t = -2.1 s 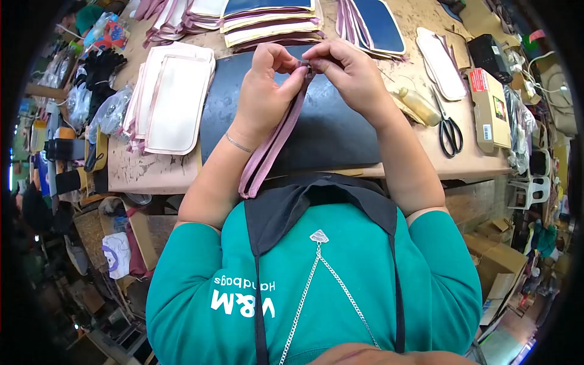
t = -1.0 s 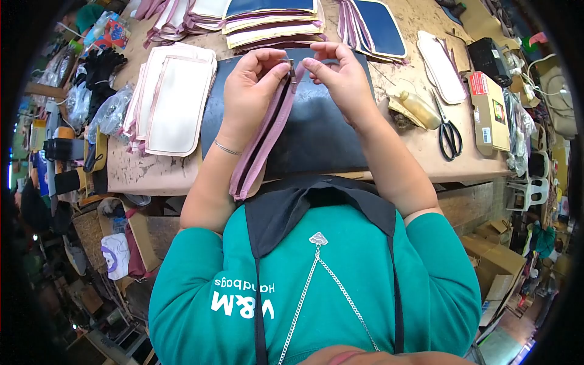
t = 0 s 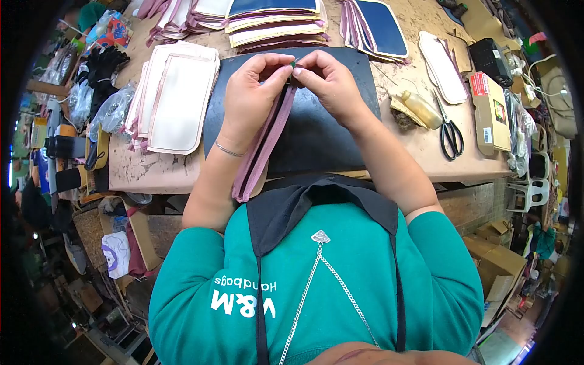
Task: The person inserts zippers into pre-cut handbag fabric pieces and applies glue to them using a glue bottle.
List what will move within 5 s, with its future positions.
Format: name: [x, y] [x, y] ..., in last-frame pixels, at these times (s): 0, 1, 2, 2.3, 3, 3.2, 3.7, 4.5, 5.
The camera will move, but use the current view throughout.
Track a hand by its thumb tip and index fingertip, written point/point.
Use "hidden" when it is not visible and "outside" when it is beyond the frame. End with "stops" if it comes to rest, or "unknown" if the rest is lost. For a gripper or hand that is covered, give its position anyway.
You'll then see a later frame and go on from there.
cream pouch piece with pink zipper: [264, 141] [269, 143] [268, 147] [263, 144] [259, 150] [257, 151] [250, 141] [318, 138] [262, 90]
small metal zipper slider: [290, 78] [295, 83] [290, 85] [289, 86] hidden hidden hidden hidden [305, 112]
left hand: [287, 69]/[289, 60] [290, 73]/[278, 74] [290, 75]/[292, 74] [285, 70]/[284, 68] [275, 81]/[281, 78] [275, 80]/[280, 74] [281, 65]/[275, 52] [278, 77]/[288, 77] [217, 56]/[229, 39]
right hand: [294, 73]/[297, 71] [304, 77]/[299, 67] [296, 80]/[310, 66] [295, 78]/[291, 69] [275, 87]/[274, 82] [277, 84]/[279, 81] [270, 94]/[279, 65] [292, 97]/[289, 87] [316, 117]/[316, 113]

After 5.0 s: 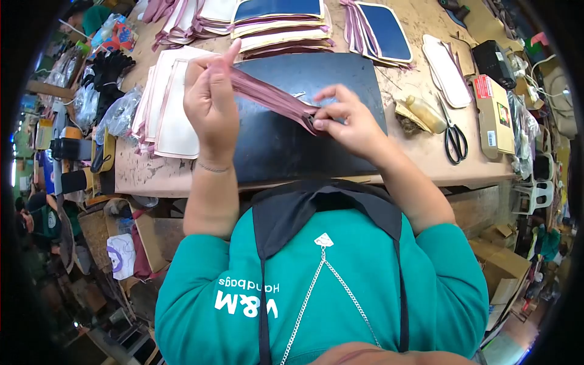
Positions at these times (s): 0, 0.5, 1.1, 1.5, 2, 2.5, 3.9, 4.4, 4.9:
cream pouch piece with pink zipper: [269, 97] [214, 6] [219, 3] stops
cream pouch piece with pink zipper: [446, 71] [446, 71] [446, 70] [463, 56] [299, 109] [297, 139] [285, 136] [285, 134] [291, 131]
small metal zipper slider: [298, 95] [298, 95] [298, 95] [298, 95] hidden hidden hidden hidden [288, 58]
left hand: [224, 64]/[237, 47] outside [268, 39]/[261, 19] [295, 82]/[294, 59] [277, 62]/[283, 51] [301, 89]/[306, 69] [270, 69]/[272, 61] [275, 66]/[265, 50] [284, 65]/[272, 57]
right hand: [322, 123]/[322, 119] [412, 62]/[414, 44] [449, 101]/[457, 96] [486, 71]/[481, 70] [325, 149]/[328, 164] [302, 88]/[305, 71] [301, 65]/[294, 62] [292, 59]/[287, 53] [299, 59]/[296, 52]

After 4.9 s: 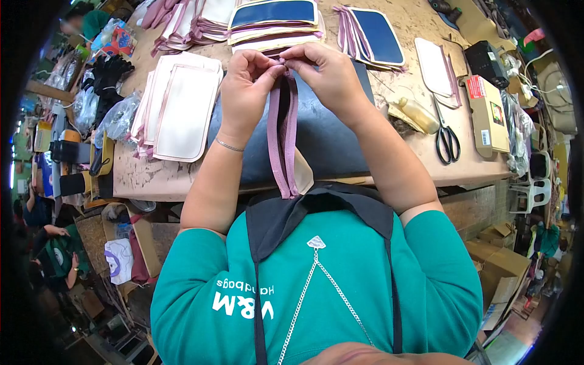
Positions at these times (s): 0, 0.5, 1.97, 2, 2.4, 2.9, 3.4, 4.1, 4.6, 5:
small metal zipper slider: [282, 62] [290, 74] [281, 78] [281, 78] [282, 80] [284, 84] [284, 83] [284, 81] [285, 86] [281, 82]
left hand: [278, 69]/[266, 62] [280, 69]/[267, 68] [276, 69]/[264, 63] [276, 69]/[264, 64] [276, 71]/[262, 66] [275, 73]/[249, 78] [273, 72]/[276, 68] [277, 72]/[276, 65] [277, 80]/[277, 76] [274, 81]/[273, 78]
right hand: [292, 63]/[290, 56] [294, 68]/[290, 59] [286, 70]/[285, 58] [286, 70]/[284, 58] [286, 72]/[283, 62] [290, 77]/[285, 70] [283, 72]/[277, 67] [289, 74]/[287, 59] [290, 78]/[283, 69] [289, 81]/[288, 72]

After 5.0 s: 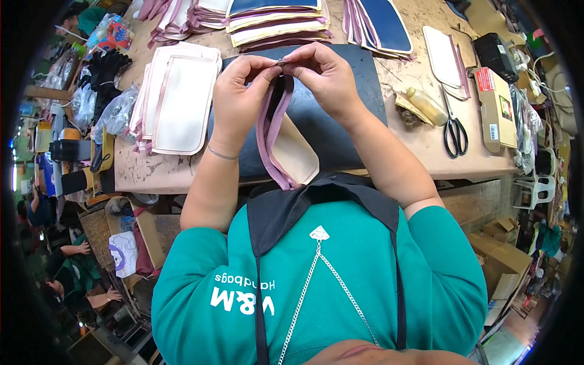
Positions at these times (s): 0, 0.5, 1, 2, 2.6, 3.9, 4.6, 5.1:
cream pouch piece with pink zipper: [281, 132] [279, 133] [279, 135] [278, 134] [276, 136] [312, 125] [265, 8] outside
small metal zipper slider: [281, 71] [281, 74] [281, 74] hidden [269, 85] [281, 68] hidden hidden
left hand: [274, 71]/[273, 68] [275, 69]/[272, 64] [277, 68]/[273, 64] [266, 70]/[266, 69] [264, 66]/[265, 64] [272, 50]/[275, 65] [201, 19]/[214, 6] [192, 2]/[184, 1]
right hand: [290, 70]/[289, 61] [287, 68]/[287, 53] [288, 66]/[284, 52] [279, 69]/[274, 59] [266, 73]/[261, 67] [296, 90]/[296, 82] [359, 64]/[365, 43] [335, 91]/[335, 79]

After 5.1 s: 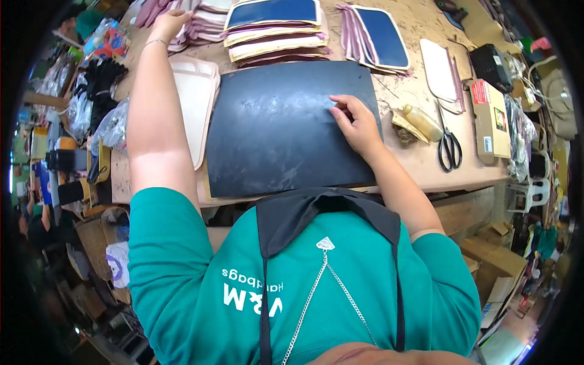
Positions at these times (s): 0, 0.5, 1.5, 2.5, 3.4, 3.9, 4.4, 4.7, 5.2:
cream pouch piece with pink zipper: [441, 71] [441, 71] [441, 71] [409, 51] [322, 129] [310, 131] [314, 133] [299, 136] [308, 147]
cream pouch piece with pink zipper: hidden hidden hidden [430, 110] [345, 137] stops
small metal zipper slider: hidden hidden hidden [251, 106] hidden hidden hidden hidden [349, 103]
left hand: [189, 13]/[181, 11] [108, 126]/[112, 127] [115, 119]/[115, 116] [249, 101]/[251, 96] [342, 84]/[336, 83] [308, 69]/[304, 69] [305, 70]/[309, 72] [299, 75]/[304, 76] [290, 83]/[294, 80]
right hand: [334, 111]/[334, 99] [328, 114]/[328, 111] [467, 96]/[471, 98] [471, 84]/[471, 96] [365, 119]/[365, 112] [341, 110]/[342, 96] [319, 105]/[321, 98] [307, 83]/[313, 62] [348, 66]/[349, 60]

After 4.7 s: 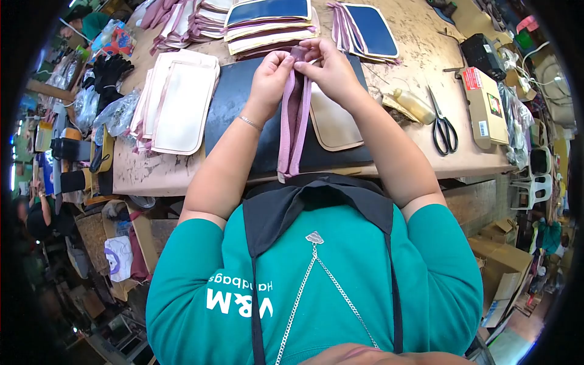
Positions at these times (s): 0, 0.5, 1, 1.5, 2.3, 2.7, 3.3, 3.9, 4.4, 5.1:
cream pouch piece with pink zipper: [293, 119] [301, 130] [272, 125] [283, 123] [281, 126] [274, 125] [270, 126] stops
small metal zipper slider: hidden [339, 85] [322, 71] [299, 54] [295, 64] [280, 62] [270, 68] [268, 71] stops
left hand: [290, 58]/[294, 59] [282, 65]/[285, 63] [273, 59]/[273, 55] [291, 56]/[292, 45] [288, 57]/[287, 48] [275, 56]/[276, 46] [265, 60]/[268, 50] [264, 64]/[266, 55] [263, 64]/[263, 54] [262, 64]/[263, 62]
right hand: [297, 64]/[302, 46] [335, 50]/[336, 46] [323, 63]/[324, 62] [310, 54]/[306, 48] [300, 52]/[296, 45] [287, 55]/[284, 58] [275, 62]/[277, 65] [273, 63]/[276, 62] [273, 64]/[281, 50] [272, 65]/[278, 52]

